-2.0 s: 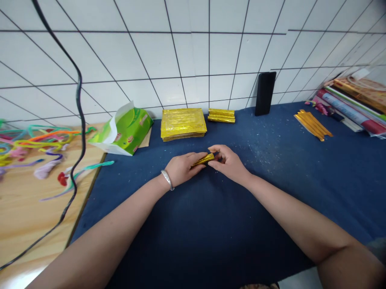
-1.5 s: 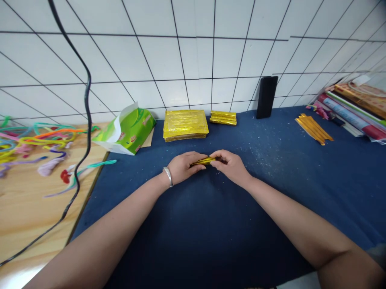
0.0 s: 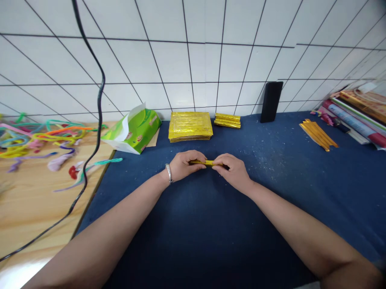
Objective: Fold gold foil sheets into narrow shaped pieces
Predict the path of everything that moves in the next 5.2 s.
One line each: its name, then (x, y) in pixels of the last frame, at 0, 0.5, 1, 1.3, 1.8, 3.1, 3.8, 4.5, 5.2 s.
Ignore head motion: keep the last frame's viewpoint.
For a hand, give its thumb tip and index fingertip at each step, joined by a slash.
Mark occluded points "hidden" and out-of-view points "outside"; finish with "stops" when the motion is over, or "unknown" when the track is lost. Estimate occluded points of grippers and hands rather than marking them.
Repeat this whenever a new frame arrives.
narrow folded gold foil piece: (208, 163) (207, 157) (208, 156) (208, 156) (204, 161) (199, 165) (199, 163) (201, 161) (203, 162)
left hand: (205, 166)/(205, 163) (203, 162)/(200, 157) (200, 160)/(197, 152) (199, 161)/(199, 153) (193, 163)/(193, 159) (189, 161)/(191, 158) (187, 169)/(192, 160) (190, 163)/(194, 158) (191, 166)/(197, 155)
right hand: (216, 166)/(213, 165) (221, 161)/(218, 161) (221, 161)/(219, 161) (222, 161)/(220, 161) (216, 166)/(214, 162) (214, 170)/(209, 160) (215, 167)/(211, 160) stops

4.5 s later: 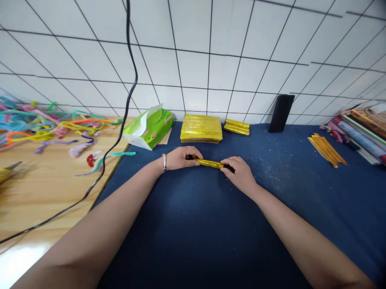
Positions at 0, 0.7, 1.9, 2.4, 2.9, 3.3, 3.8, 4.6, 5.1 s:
left hand: (199, 164)/(203, 160) (200, 168)/(206, 158) (201, 163)/(204, 159) (201, 164)/(208, 160) (201, 164)/(208, 161) (203, 167)/(211, 164) (201, 164)/(207, 161) (202, 166)/(207, 160) (211, 171)/(216, 164)

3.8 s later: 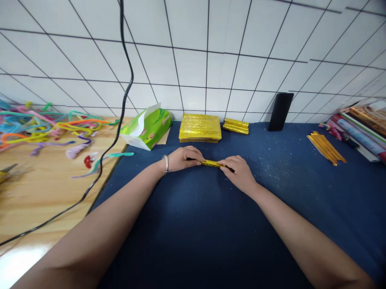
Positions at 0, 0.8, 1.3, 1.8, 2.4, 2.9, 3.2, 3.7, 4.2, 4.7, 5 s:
narrow folded gold foil piece: (210, 163) (212, 164) (215, 166) (217, 166) (216, 164) (221, 170) (219, 163) (240, 141) (234, 123) stops
left hand: (200, 164)/(206, 161) (201, 166)/(206, 159) (210, 171)/(215, 163) (215, 174)/(220, 169) (214, 173)/(219, 157) (221, 177)/(227, 165) (218, 169)/(220, 159) (214, 161)/(214, 150) (214, 161)/(216, 151) (216, 163)/(219, 161) (215, 164)/(219, 162)
right hand: (224, 167)/(219, 163) (220, 171)/(219, 161) (222, 173)/(222, 160) (222, 175)/(227, 156) (226, 168)/(223, 159) (224, 172)/(219, 168) (222, 169)/(220, 161) (244, 149)/(243, 142) (239, 126)/(239, 120) (218, 134)/(216, 128) (203, 133)/(202, 123)

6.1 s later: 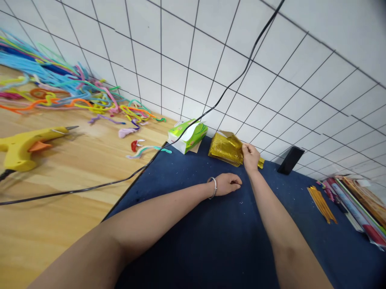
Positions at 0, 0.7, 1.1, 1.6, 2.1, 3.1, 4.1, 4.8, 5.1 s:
gold foil sheet with brown paper backing: (227, 149) (240, 188) (229, 197) (226, 182) (223, 184) (221, 189) (226, 190) (229, 187) (229, 187)
left hand: (240, 187)/(242, 185) (236, 172)/(241, 187) (222, 195)/(226, 179) (209, 181)/(213, 176) (217, 188)/(216, 184) (215, 188)/(212, 185) (223, 182)/(219, 171) (220, 179)/(219, 182) (220, 179)/(218, 182)
right hand: (244, 146)/(241, 146) (250, 186)/(245, 187) (246, 190)/(239, 189) (254, 202)/(252, 189) (237, 203)/(232, 201) (237, 197)/(239, 199) (246, 201)/(245, 204) (245, 197)/(252, 183) (251, 198)/(250, 202)

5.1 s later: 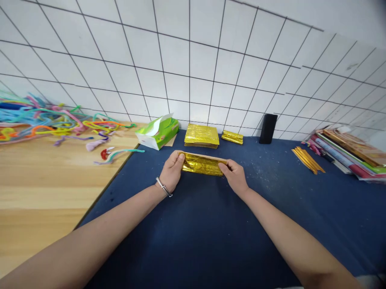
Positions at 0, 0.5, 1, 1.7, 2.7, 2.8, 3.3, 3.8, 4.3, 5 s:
gold foil sheet with brown paper backing: (203, 164) (204, 165) (200, 162) (200, 163) (198, 166) (198, 165) (195, 163) (195, 161) (196, 162) (196, 163)
left hand: (184, 155)/(186, 160) (185, 156)/(185, 163) (180, 153)/(182, 160) (179, 153)/(180, 160) (184, 158)/(181, 154) (185, 156)/(184, 150) (205, 188)/(208, 170) (205, 187)/(204, 165) (195, 195)/(194, 170) (192, 189)/(189, 171)
right hand: (221, 165)/(223, 170) (222, 165)/(228, 174) (223, 165)/(218, 169) (221, 166)/(219, 173) (214, 167)/(218, 173) (215, 167)/(219, 173) (214, 164)/(218, 171) (199, 186)/(200, 165) (198, 188)/(199, 168) (201, 188)/(200, 171)

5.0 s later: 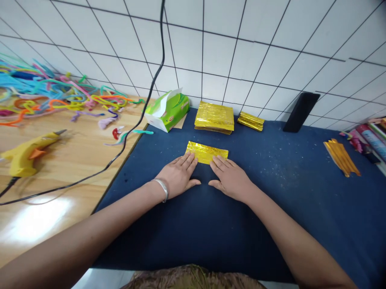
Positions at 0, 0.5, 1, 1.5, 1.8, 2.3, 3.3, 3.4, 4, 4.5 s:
left hand: (200, 181)/(199, 160) (193, 157)/(187, 158) (192, 159)/(189, 154) (190, 157)/(197, 142) (189, 156)/(197, 142) (190, 156)/(197, 139) (190, 164)/(192, 163) (189, 162)/(189, 163) (187, 159)/(187, 163) (189, 159)/(184, 160)
right hand: (210, 182)/(210, 163) (227, 176)/(220, 167) (230, 174)/(222, 168) (223, 166)/(224, 166) (222, 166)/(223, 149) (222, 166)/(225, 144) (223, 175)/(220, 171) (222, 174)/(220, 172) (219, 164)/(220, 169) (219, 163)/(223, 169)

